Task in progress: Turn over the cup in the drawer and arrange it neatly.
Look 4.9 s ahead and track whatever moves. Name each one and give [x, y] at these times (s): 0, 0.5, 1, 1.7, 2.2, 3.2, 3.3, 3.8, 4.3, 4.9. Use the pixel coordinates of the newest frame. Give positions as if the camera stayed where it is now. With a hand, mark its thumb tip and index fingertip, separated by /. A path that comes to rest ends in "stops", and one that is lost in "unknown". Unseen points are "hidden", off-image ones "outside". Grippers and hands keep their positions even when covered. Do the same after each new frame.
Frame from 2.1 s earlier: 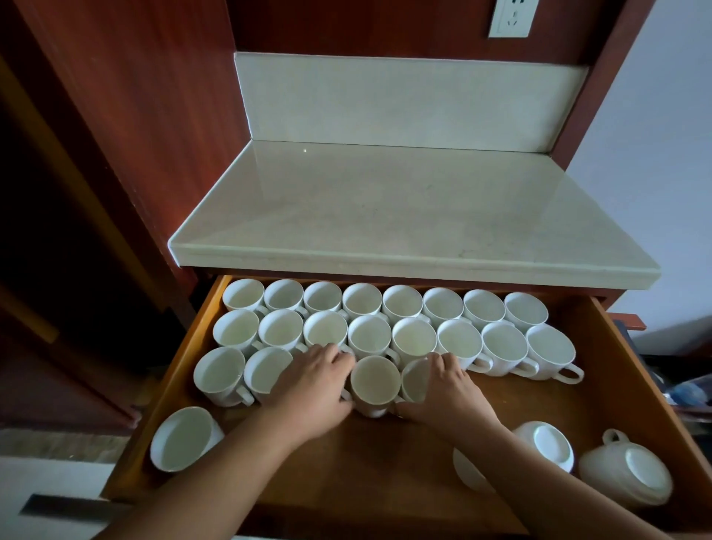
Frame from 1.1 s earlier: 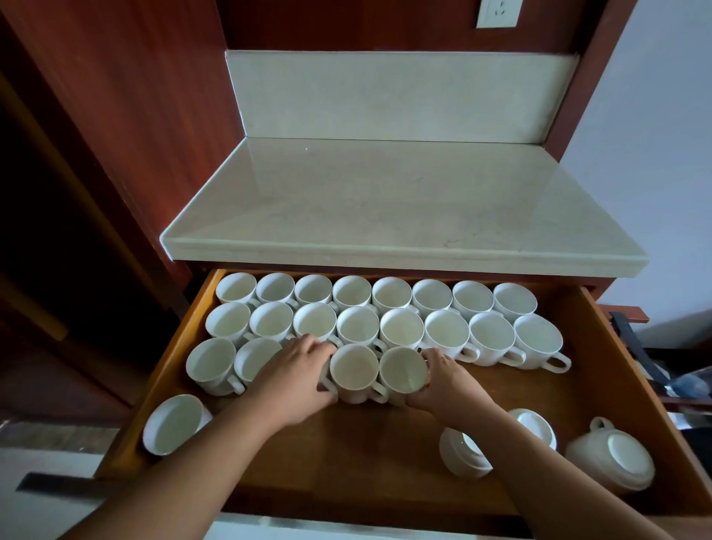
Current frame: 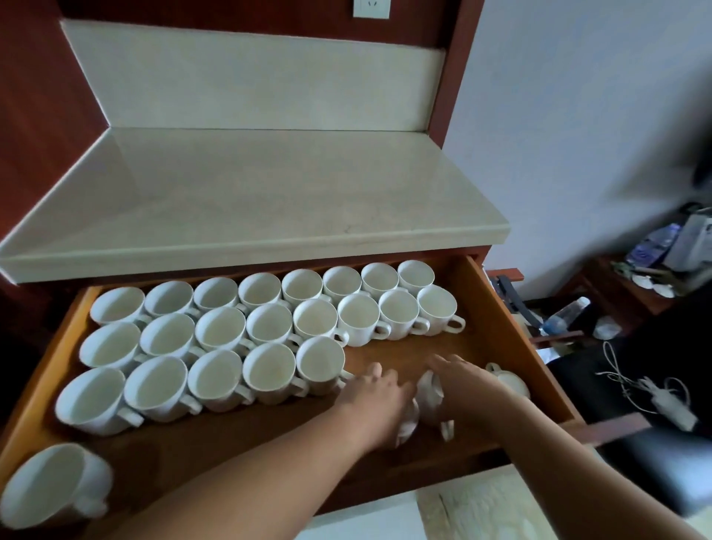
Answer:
white ceramic mug: [405, 420] [423, 361] [394, 334] [388, 339] [410, 367] [398, 380] [398, 375] [391, 359] [375, 356] [375, 356]
white ceramic mug: [435, 397] [452, 366] [444, 377] [455, 356] [458, 356] [449, 361] [442, 358] [430, 348] [421, 346] [416, 346]
left hand: [392, 436]/[403, 388] [435, 368]/[410, 341] [427, 330]/[403, 313] [411, 332]/[387, 317] [424, 390]/[414, 339] [402, 395]/[405, 339] [399, 390]/[404, 336] [396, 374]/[390, 332] [356, 374]/[344, 331] [341, 377]/[350, 342]
right hand: [428, 413]/[426, 364] [441, 381]/[440, 344] [455, 397]/[427, 353] [463, 355]/[444, 342] [448, 364]/[448, 324] [437, 373]/[445, 332] [431, 371]/[439, 332] [424, 370]/[433, 336] [415, 362]/[424, 329] [411, 361]/[422, 326]

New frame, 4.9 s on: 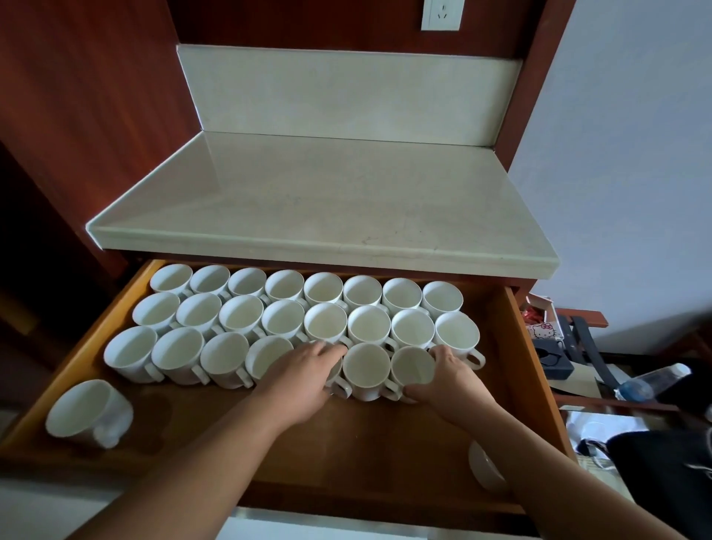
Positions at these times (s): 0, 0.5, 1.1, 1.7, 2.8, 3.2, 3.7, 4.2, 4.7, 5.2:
white ceramic mug: [413, 371] [416, 372] [427, 371] [434, 381] [432, 374] [418, 373] stops
white ceramic mug: [487, 467] [487, 467] [506, 460] [492, 372] [481, 371] [470, 382] [462, 377] [462, 377] [463, 377] [459, 383]
left hand: [330, 383]/[346, 351] [363, 394]/[361, 391] [436, 387]/[434, 380] [469, 332]/[458, 363] [453, 383]/[454, 330] [405, 387]/[411, 362] [396, 391]/[405, 377] [400, 386]/[403, 374] [400, 382]/[400, 374] [355, 352]/[367, 340]
right hand: [404, 386]/[430, 352] [412, 390]/[433, 357] [512, 473]/[490, 422] [492, 382]/[492, 342] [470, 378]/[491, 348] [456, 393]/[484, 369] [445, 387]/[480, 365] [443, 377]/[488, 350] [449, 368]/[478, 364] [428, 340]/[440, 314]

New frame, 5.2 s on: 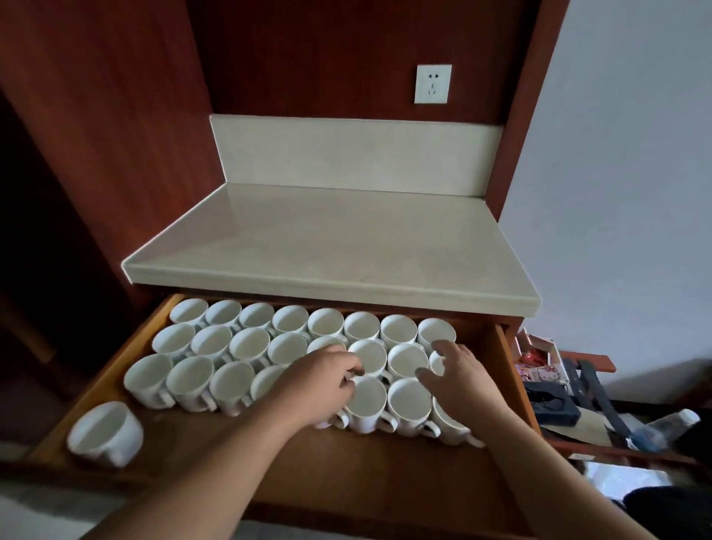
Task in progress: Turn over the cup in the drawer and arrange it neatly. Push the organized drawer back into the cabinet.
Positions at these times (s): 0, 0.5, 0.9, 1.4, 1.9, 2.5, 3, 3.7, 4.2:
wooden drawer: [306, 429] [306, 429] [306, 429] [306, 429] [306, 429] [306, 429] [289, 448] [313, 389] [317, 367]
white ceramic mug: [106, 434] [106, 434] [133, 438] [141, 436] [151, 426] [136, 411] stops
left hand: [351, 380]/[363, 369] [112, 410]/[122, 396] [73, 443]/[122, 409] [94, 447]/[123, 411] [104, 440]/[118, 409] [123, 428]/[148, 402] [201, 467]/[164, 484] [251, 407]/[220, 390] [249, 347]/[237, 326]
right hand: [418, 370]/[430, 347] [200, 400]/[211, 397] [108, 448]/[125, 449] [105, 457]/[97, 459] [121, 439]/[113, 454] [197, 423]/[216, 418] [263, 505]/[328, 513] [292, 413]/[335, 405] [329, 352]/[356, 323]

